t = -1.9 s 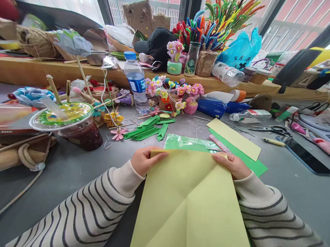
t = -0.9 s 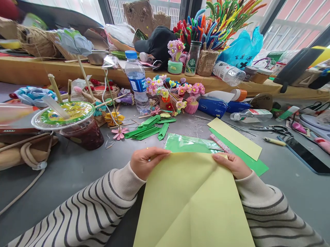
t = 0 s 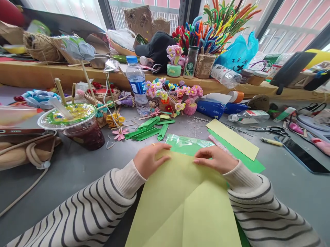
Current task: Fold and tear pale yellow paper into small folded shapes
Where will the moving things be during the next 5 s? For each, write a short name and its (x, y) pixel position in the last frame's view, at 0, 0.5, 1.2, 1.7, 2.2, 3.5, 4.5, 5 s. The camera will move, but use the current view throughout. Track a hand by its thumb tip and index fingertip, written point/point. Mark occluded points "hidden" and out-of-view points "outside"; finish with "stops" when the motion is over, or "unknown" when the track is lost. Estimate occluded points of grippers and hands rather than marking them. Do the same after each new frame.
creased pale yellow square paper: (185, 200) (186, 205) (185, 204) (186, 204) (185, 204) (185, 205) (185, 204) (186, 193)
left hand: (170, 157)/(172, 149) (188, 163)/(186, 163) (187, 163)/(187, 164) (188, 163)/(186, 164) (188, 164)/(186, 164) (186, 161)/(185, 163) (188, 159)/(186, 162) (183, 151)/(184, 153)

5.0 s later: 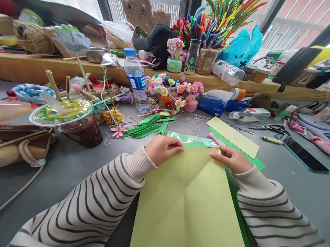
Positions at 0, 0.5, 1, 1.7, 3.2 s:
left hand: (184, 149)/(183, 152) (167, 148)/(164, 146) (167, 148)/(164, 147) (167, 150)/(165, 150) (170, 153)/(166, 153)

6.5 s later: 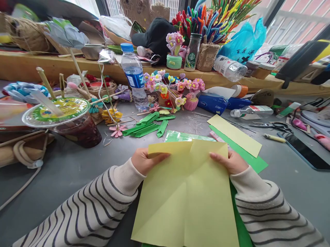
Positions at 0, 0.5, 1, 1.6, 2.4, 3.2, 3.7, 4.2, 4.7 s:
creased pale yellow square paper: (187, 184) (188, 184) (188, 182) (187, 178) (189, 179) (189, 180) (188, 177) stops

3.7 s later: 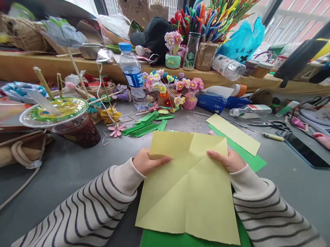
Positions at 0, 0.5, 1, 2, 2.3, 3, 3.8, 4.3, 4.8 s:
creased pale yellow square paper: (187, 176) (188, 176) (188, 174) (189, 175) (188, 175) (188, 174) (188, 173) (188, 173) (188, 169)

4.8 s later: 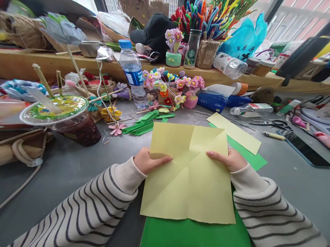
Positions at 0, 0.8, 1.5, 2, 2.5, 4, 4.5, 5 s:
creased pale yellow square paper: (188, 167) (190, 169) (188, 165) (189, 167) (190, 168) (189, 170) (189, 171) (172, 133)
left hand: (172, 161)/(172, 155) (172, 161)/(173, 158) (172, 160)/(172, 154) (172, 162)/(173, 158) (172, 160)/(173, 158) (172, 159)/(172, 160) (172, 159)/(172, 163) (158, 138)/(157, 136)
right hand: (208, 150)/(206, 146) (208, 149)/(205, 144) (208, 148)/(207, 143) (208, 148)/(208, 145) (209, 148)/(207, 144) (207, 150)/(207, 142) (207, 150)/(207, 142) (222, 161)/(203, 152)

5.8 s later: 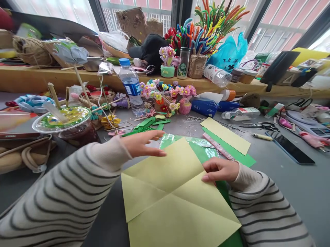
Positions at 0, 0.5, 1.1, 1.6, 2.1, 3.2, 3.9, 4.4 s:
creased pale yellow square paper: (173, 193) (182, 169) (187, 193) (184, 183) stops
left hand: (161, 156)/(167, 135) (171, 141)/(169, 140) (172, 152)/(172, 147) (169, 153)/(167, 154) (168, 152)/(166, 152) (167, 151)/(167, 150) (168, 150)/(166, 150) (168, 152)/(165, 153)
right hand: (204, 180)/(203, 186) (230, 147)/(210, 147) (206, 153)/(205, 155) (206, 148)/(204, 148) (201, 151)/(204, 154) (203, 149)/(203, 153) (203, 149)/(204, 153) (212, 143)/(202, 155)

